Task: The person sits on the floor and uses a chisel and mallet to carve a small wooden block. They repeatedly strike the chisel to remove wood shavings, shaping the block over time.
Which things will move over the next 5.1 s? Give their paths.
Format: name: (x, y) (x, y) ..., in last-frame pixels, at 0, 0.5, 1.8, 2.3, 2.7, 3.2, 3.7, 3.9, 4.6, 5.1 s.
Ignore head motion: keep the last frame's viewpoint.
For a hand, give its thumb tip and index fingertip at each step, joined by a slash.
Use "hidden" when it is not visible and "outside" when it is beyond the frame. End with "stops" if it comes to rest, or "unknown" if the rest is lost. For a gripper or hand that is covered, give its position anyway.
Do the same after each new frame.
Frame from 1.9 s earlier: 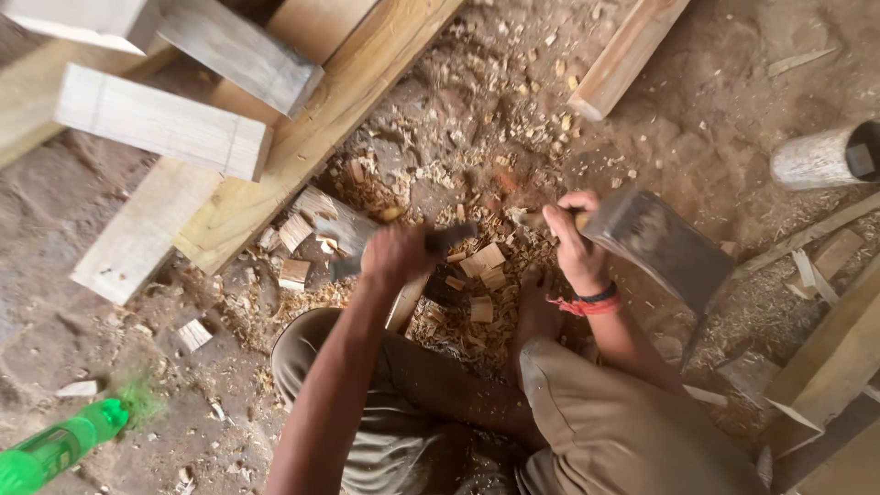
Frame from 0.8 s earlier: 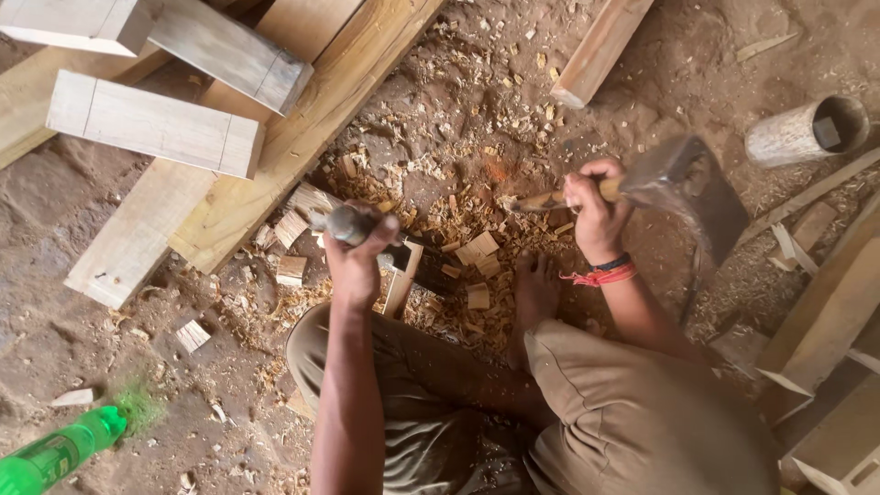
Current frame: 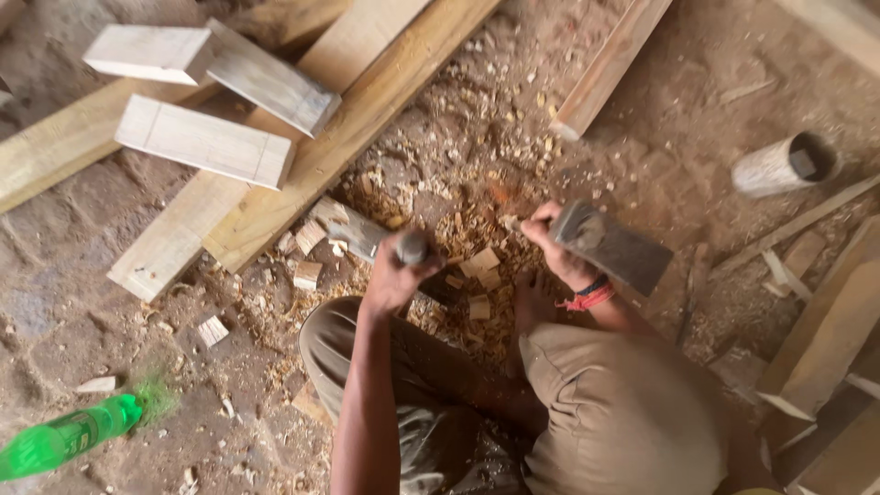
metal chisel: (411, 252) (420, 249) (434, 255) (429, 255) (456, 255) (383, 236) (395, 252) (409, 245) (427, 240) (440, 237)
iron adze hammer with wooden handle: (588, 237) (809, 147) (552, 243) (528, 239) (519, 239) (601, 253) (597, 250) (587, 255) (468, 248) (619, 206)
left hand: (435, 261)/(434, 261) (442, 262)/(437, 259) (454, 266)/(457, 253) (446, 268)/(455, 248) (476, 263)/(477, 249) (386, 222)/(389, 224) (402, 239)/(407, 239) (431, 235)/(431, 241) (451, 261)/(452, 245) (462, 240)/(455, 240)
right hand: (532, 222)/(541, 229) (619, 175)/(640, 194) (569, 202)/(575, 194) (484, 242)/(479, 219) (531, 217)/(527, 215) (534, 230)/(544, 231) (531, 225)/(541, 227) (526, 228)/(537, 231) (489, 266)/(485, 251) (515, 223)/(515, 212)

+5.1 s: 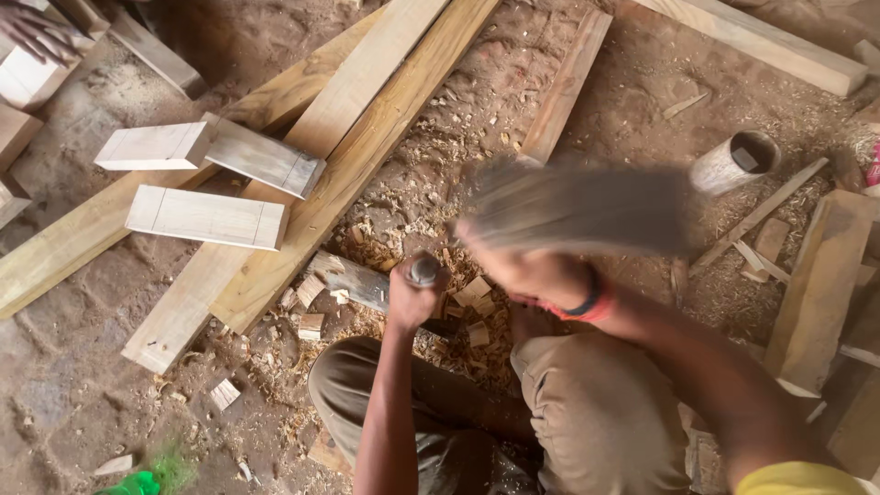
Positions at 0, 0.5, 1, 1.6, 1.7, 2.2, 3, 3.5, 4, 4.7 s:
metal chisel: (422, 274) (415, 276) (412, 296) (430, 292) (445, 264) (479, 307) (442, 285) (389, 261) (404, 254) (373, 284)
iron adze hammer with wooden handle: (557, 213) (647, 153) (472, 252) (489, 235) (526, 223) (597, 219) (589, 245) (577, 252) (581, 245) (590, 240)
left hand: (441, 273)/(437, 275) (437, 276)/(434, 284) (437, 293)/(436, 296) (456, 280)/(452, 284) (460, 265)/(459, 268) (510, 293)/(510, 289) (460, 273)/(458, 282) (388, 245)/(386, 251) (416, 247)/(395, 236) (375, 271)/(377, 269)
right hand: (473, 242)/(473, 233) (526, 228)/(531, 223) (475, 286)/(462, 264) (485, 268)/(489, 258) (498, 250)/(503, 238) (536, 218)/(541, 230) (529, 226)/(534, 234) (550, 222)/(557, 237) (537, 224)/(543, 235) (529, 227)/(536, 236)

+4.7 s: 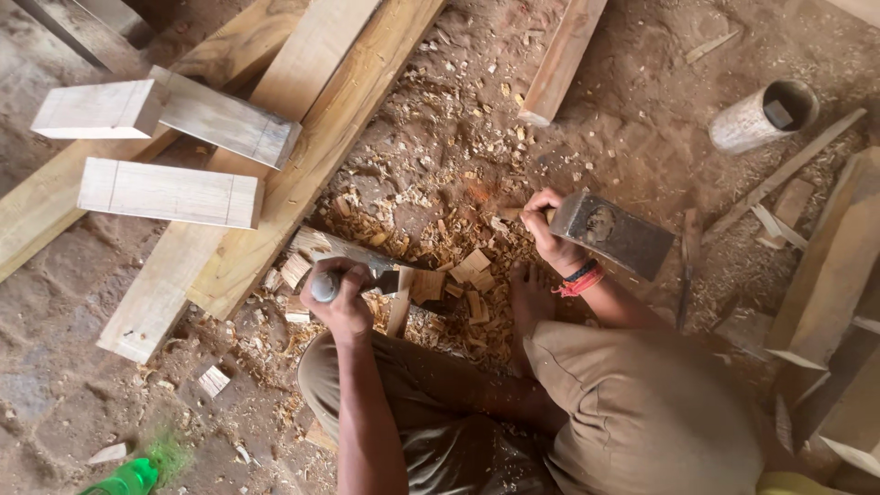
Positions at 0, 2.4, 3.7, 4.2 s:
metal chisel: (352, 285) hidden hidden (431, 271)
iron adze hammer with wooden handle: (594, 227) (430, 256) (449, 247) (491, 240)
left hand: (353, 269)/(356, 266) (432, 255)/(444, 244) (453, 283)/(449, 258) (443, 286)/(451, 263)
right hand: (526, 211)/(534, 222) (452, 261)/(462, 260) (471, 267)/(474, 267) (476, 253)/(477, 260)

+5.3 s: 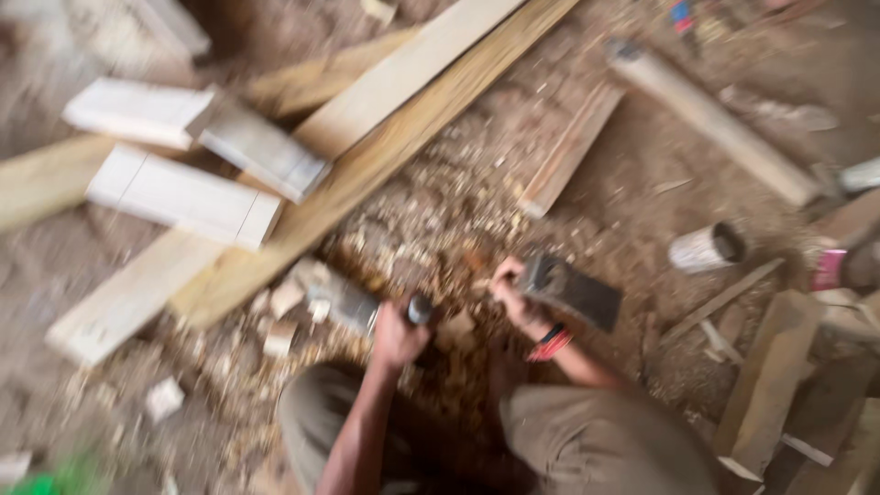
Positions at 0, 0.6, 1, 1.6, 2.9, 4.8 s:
metal chisel: (417, 312) (359, 302) (369, 304) (395, 299) (411, 311) hidden
iron adze hammer with wooden handle: (557, 286) (566, 274) (562, 280) (541, 294) (502, 287) (447, 290)
left hand: (433, 310)/(424, 315) (387, 292)/(385, 293) (390, 298)/(391, 299) (415, 296)/(410, 307) (433, 317)/(431, 307) (426, 317)/(427, 294)
right hand: (497, 284)/(499, 289) (507, 270)/(508, 274) (499, 271)/(506, 284) (483, 289)/(495, 292) (485, 290)/(490, 297) (463, 317)/(462, 289)

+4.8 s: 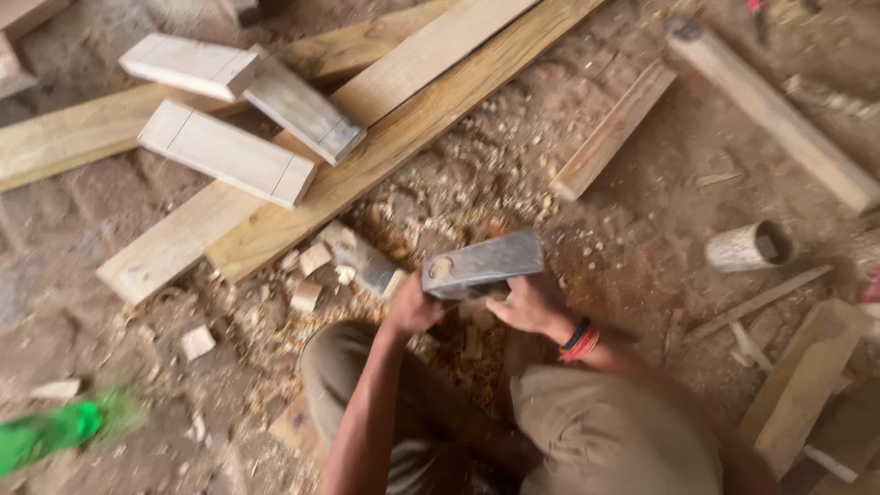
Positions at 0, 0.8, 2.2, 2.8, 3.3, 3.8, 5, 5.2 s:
metal chisel: hidden (390, 274) (434, 278) (442, 279) (447, 281) hidden (388, 269) (374, 268)
iron adze hammer with wooden handle: (477, 267) (586, 281) (600, 284) (649, 203) (520, 253) (487, 267) (597, 274) (598, 274)
left hand: (454, 292)/(456, 269) (406, 257)/(403, 257) (444, 292)/(447, 290) (451, 296)/(452, 291) (461, 293)/(466, 283) (464, 299)/(471, 272) (419, 263)/(421, 265) (394, 258)/(396, 261)
right hand: (491, 295)/(492, 268) (523, 269)/(537, 282) (530, 279)/(543, 283) (561, 267)/(570, 266) (512, 296)/(507, 264) (498, 283)/(496, 260) (526, 268)/(534, 279) (530, 267)/(537, 280)

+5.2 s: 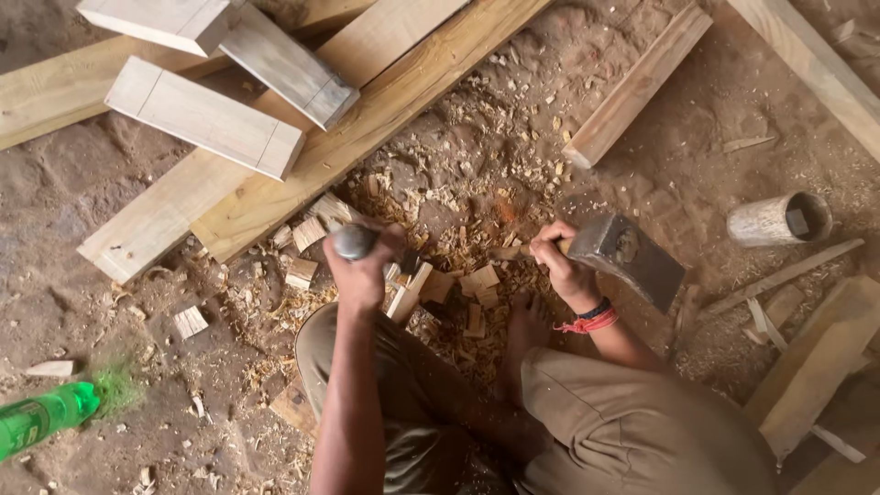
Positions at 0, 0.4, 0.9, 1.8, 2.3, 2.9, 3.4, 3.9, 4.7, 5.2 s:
metal chisel: (369, 246) (402, 249) (416, 263) (436, 260) (447, 257) (443, 256) (353, 222) (240, 280) hidden hidden
iron adze hammer with wooden handle: (612, 252) (614, 253) (596, 257) (476, 246) (654, 269) (656, 254) (580, 244) (593, 241) (601, 265) (611, 258)
small notched wooden block: (410, 294) (410, 294) (410, 294) (410, 294) (410, 294) (410, 294) (410, 294) (410, 294) (367, 267) (382, 281)
left hand: (391, 235)/(393, 238) (427, 250)/(421, 252) (445, 269)/(438, 268) (450, 278)/(451, 262) (451, 285)/(463, 271) (461, 273)/(460, 253) (383, 215)/(382, 217) (248, 258)/(244, 261) (325, 316)/(323, 327) (325, 341)/(320, 354)
right hand: (539, 241)/(545, 255) (537, 242)/(546, 256) (519, 244)/(533, 262) (505, 260)/(499, 235) (539, 245)/(541, 235) (530, 225)/(547, 216) (513, 252)/(517, 255) (539, 235)/(538, 242) (549, 251)/(552, 251) (556, 248)/(559, 248)

